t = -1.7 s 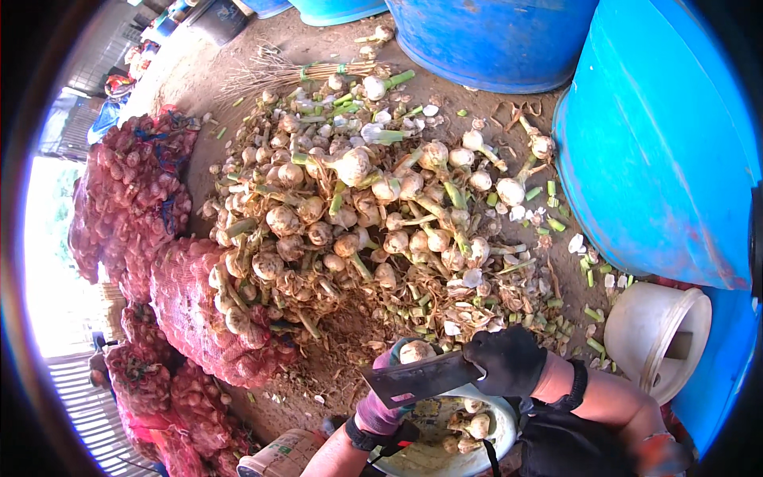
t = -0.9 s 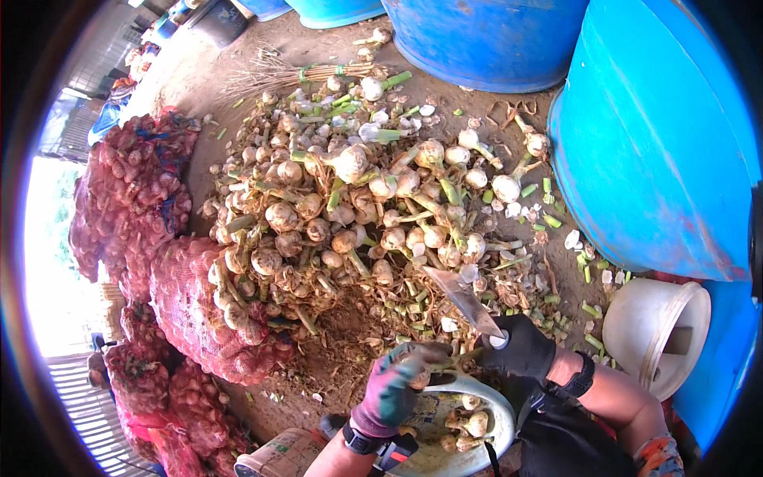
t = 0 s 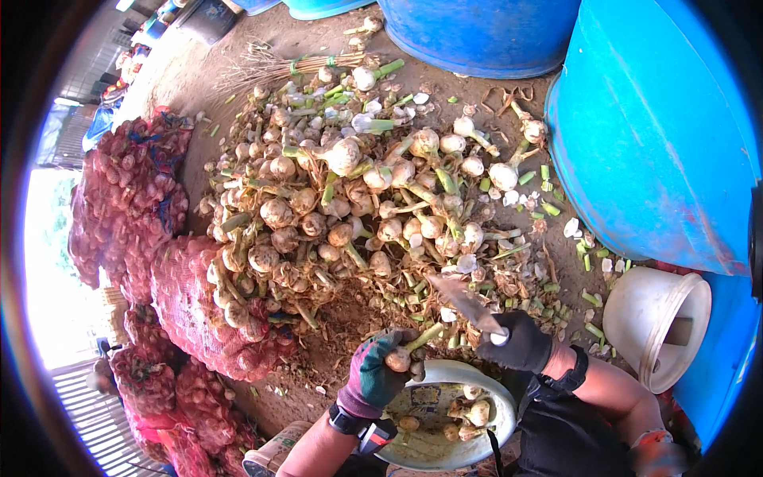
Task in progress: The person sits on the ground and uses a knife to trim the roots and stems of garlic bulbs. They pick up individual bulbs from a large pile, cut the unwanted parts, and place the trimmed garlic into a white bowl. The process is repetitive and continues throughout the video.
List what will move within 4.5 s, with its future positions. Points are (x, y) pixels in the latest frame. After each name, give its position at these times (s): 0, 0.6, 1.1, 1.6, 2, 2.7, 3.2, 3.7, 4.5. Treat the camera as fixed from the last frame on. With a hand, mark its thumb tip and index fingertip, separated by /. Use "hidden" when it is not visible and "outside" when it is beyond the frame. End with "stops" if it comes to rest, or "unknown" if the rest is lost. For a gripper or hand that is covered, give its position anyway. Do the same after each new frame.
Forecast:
cleaver knife: (467, 305) (466, 307) (470, 299) (421, 361) (445, 321) (441, 364) (466, 292) (468, 297) (466, 300)
garlic bulb with stem: (398, 359) (468, 392) hidden hidden hidden hidden hidden hidden hidden
garlic bulb with stem: (380, 262) (380, 262) (393, 285) (423, 333) (454, 384) (452, 367) (426, 329) (422, 343) hidden
garlic bulb with green stem: (340, 235) (340, 235) (340, 235) (340, 235) (340, 235) (340, 235) (340, 235) (340, 235) (394, 259)
left hand: (386, 335)/(412, 336) (410, 335)/(400, 300) (396, 300)/(388, 267) (445, 355)/(430, 314) (457, 426)/(471, 371) (460, 406)/(467, 371) (402, 329)/(438, 297) (431, 339)/(431, 333) (406, 270)/(390, 249)
right hand: (477, 350)/(485, 340) (488, 343)/(492, 332) (494, 337)/(496, 325) (470, 363)/(476, 346) (489, 331)/(490, 323) (487, 362)/(480, 348) (477, 366)/(476, 345) (477, 346)/(480, 334) (493, 332)/(494, 319)

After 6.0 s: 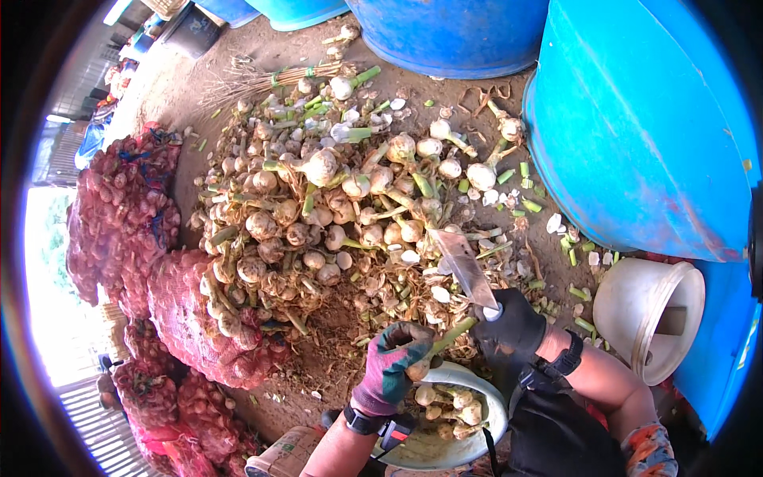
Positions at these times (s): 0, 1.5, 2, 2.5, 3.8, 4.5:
cleaver knife: (465, 270) (476, 292) (479, 323) (474, 368) (463, 293) (450, 280)
garlic bulb with green stem: (416, 366) (498, 397) stops
garlic bulb with stem: (372, 235) (372, 235) (386, 228) (387, 228) (439, 371) (417, 365)
left hand: (420, 339)/(427, 339) (400, 253)/(359, 239) (404, 242)/(381, 225) (400, 233)/(385, 219) (451, 408)/(460, 372) (435, 351)/(442, 336)
right hand: (471, 332)/(477, 320) (492, 335)/(494, 325) (506, 380)/(494, 368) (510, 403)/(496, 398) (501, 305)/(498, 299) (470, 340)/(478, 320)

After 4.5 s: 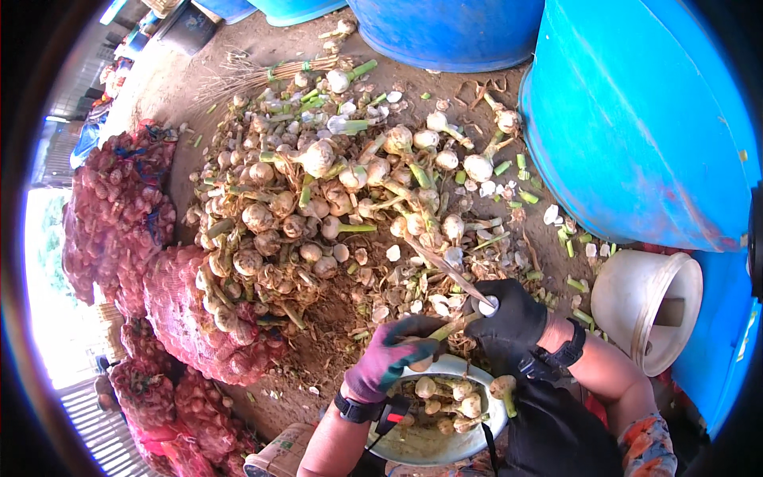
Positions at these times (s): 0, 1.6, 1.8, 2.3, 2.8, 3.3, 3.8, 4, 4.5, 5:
cleaver knife: (448, 271) (487, 243) (486, 243) (473, 257) (386, 232) (375, 358) (386, 407) (394, 350) (394, 374) (458, 286)
small garlic bulb: (366, 207) (366, 207) (365, 213) (298, 304) hidden hidden hidden hidden hidden hidden
large garlic bulb with stem: hidden hidden hidden hidden hidden (391, 286) (381, 293) (375, 311) (400, 339) (413, 357)
left hand: (434, 342)/(441, 327) (393, 229)/(372, 211) (392, 218)/(382, 214) (303, 321)/(297, 304) (260, 476)/(249, 466) (325, 378)/(330, 359) (392, 311)/(395, 299) (388, 327)/(386, 299) (402, 344)/(408, 324) (426, 398)/(437, 345)
right hand: (470, 331)/(477, 311) (496, 294)/(498, 284) (496, 291)/(497, 280) (487, 287)/(491, 276) (424, 224)/(423, 219) (406, 326)/(405, 317) (428, 377)/(422, 367) (440, 354)/(444, 336) (445, 362)/(449, 349) (480, 307)/(486, 302)

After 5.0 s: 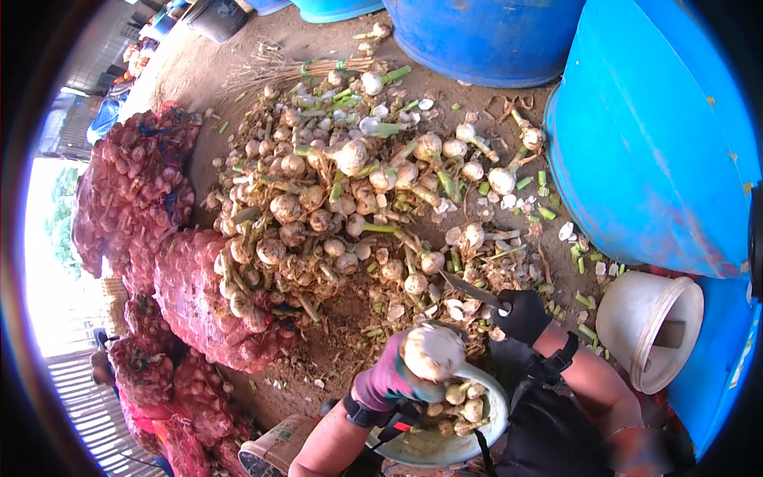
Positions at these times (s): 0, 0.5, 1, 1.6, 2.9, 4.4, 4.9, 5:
cleaver knife: (473, 291) (460, 318) (451, 308) (467, 280) (472, 283) (478, 276) (446, 322) (438, 334)
large garlic bulb with stem: (433, 352) (388, 296) (389, 328) (483, 400) stops
garlic bulb with stem: (415, 284) (415, 284) (415, 284) (415, 284) (415, 309) (433, 392) hidden hidden
garlic bulb with stem: (392, 270) (392, 270) (392, 270) (392, 270) hidden hidden (421, 296) (429, 305)
left hand: (442, 391)/(454, 343) (358, 298)/(392, 278) (372, 340)/(404, 310) (409, 273)/(383, 276) (397, 302)/(439, 285) (406, 303)/(415, 272) (444, 323)/(431, 288) (449, 332)/(437, 292)
right hand: (493, 312)/(498, 309) (457, 345)/(467, 340) (463, 341)/(471, 324) (476, 321)/(480, 314) (478, 337)/(485, 328) (490, 323)/(492, 313) (484, 330)/(484, 322) (482, 335)/(481, 326)

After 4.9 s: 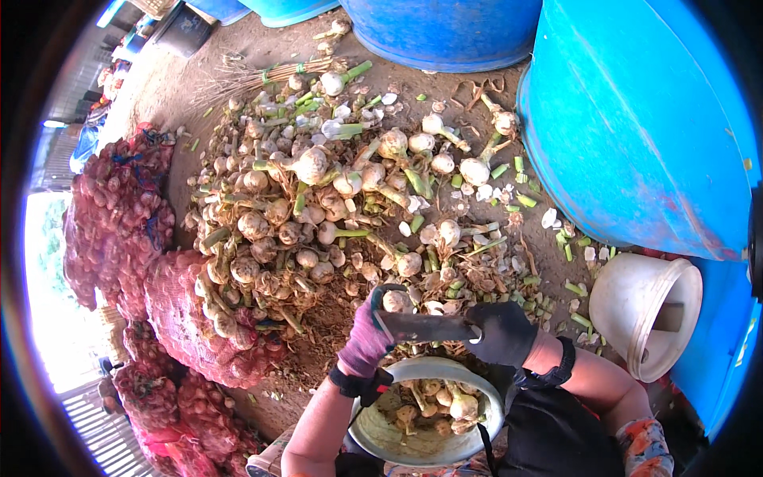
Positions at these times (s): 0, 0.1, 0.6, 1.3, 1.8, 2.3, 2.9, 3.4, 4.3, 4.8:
cleaver knife: (426, 328) (418, 341) (459, 302) (452, 283) (460, 309) (472, 270) (474, 271) (417, 367) (462, 268) (475, 264)
garlic bulb with stem: (397, 303) (405, 313) (454, 363) (425, 347) (425, 351) hidden hidden hidden hidden hidden
garlic bulb with stem: (408, 264) (408, 264) (408, 264) (408, 264) (408, 264) (409, 270) (411, 277) (420, 335) (401, 332) (427, 360)
left hand: (422, 330)/(407, 293) (428, 340)/(413, 298) (470, 390)/(469, 357) (434, 343)/(440, 328) (441, 337)/(445, 337) (404, 279)/(408, 259) (430, 290)/(409, 259) (447, 351)/(430, 319) (370, 317)/(400, 309) (442, 358)/(449, 346)
right hand: (466, 334)/(466, 325) (464, 339)/(463, 329) (491, 324)/(494, 314) (472, 340)/(476, 327) (479, 343)/(485, 331) (484, 324)/(491, 301) (487, 319)/(490, 303) (456, 363)/(464, 346) (461, 346)/(469, 331) (477, 329)/(485, 315)

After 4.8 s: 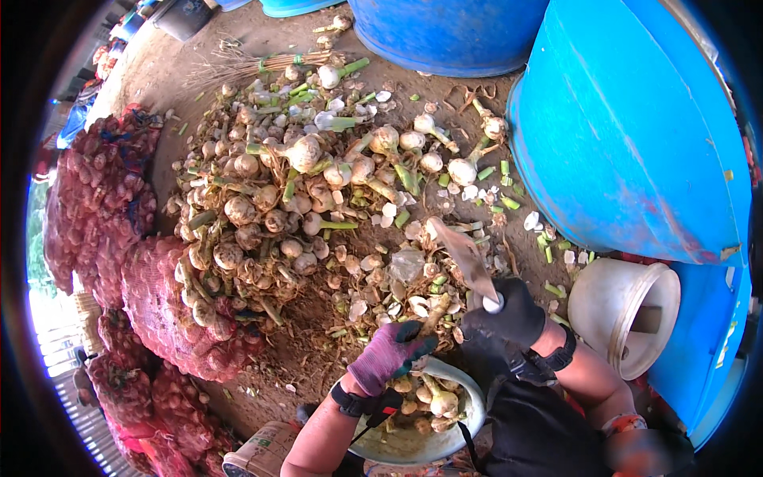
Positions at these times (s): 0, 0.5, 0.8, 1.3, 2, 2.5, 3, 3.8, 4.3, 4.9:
cleaver knife: (464, 259) (446, 215) (438, 210) (409, 267) (386, 360) (446, 304) (442, 262) (440, 340) (428, 306) (426, 297)
garlic bulb with stem: (414, 353) (399, 373) hidden hidden hidden hidden hidden hidden hidden hidden
garlic bulb with stem: (440, 229) (440, 229) (438, 226) (382, 281) (385, 328) (400, 350) (384, 369) (441, 403) (450, 406) (450, 406)
bunch of untrimmed garlic: (198, 293) (198, 293) (198, 293) (198, 293) (198, 293) (198, 293) (198, 293) (198, 293) (207, 263) hidden
left hand: (428, 351)/(435, 340) (419, 383)/(426, 357) (412, 356)/(418, 342) (407, 301)/(405, 279) (379, 330)/(390, 312) (417, 369)/(422, 337) (363, 336)/(388, 337) (408, 417)/(412, 374) (226, 275)/(192, 247) (320, 313)/(303, 284)
right hand: (465, 322)/(472, 309) (467, 244)/(470, 238) (470, 231)/(471, 229) (426, 311)/(435, 293) (431, 353)/(431, 337) (460, 309)/(466, 298) (442, 328)/(445, 318) (459, 347)/(461, 335) (453, 337)/(457, 325) (450, 335)/(450, 321)

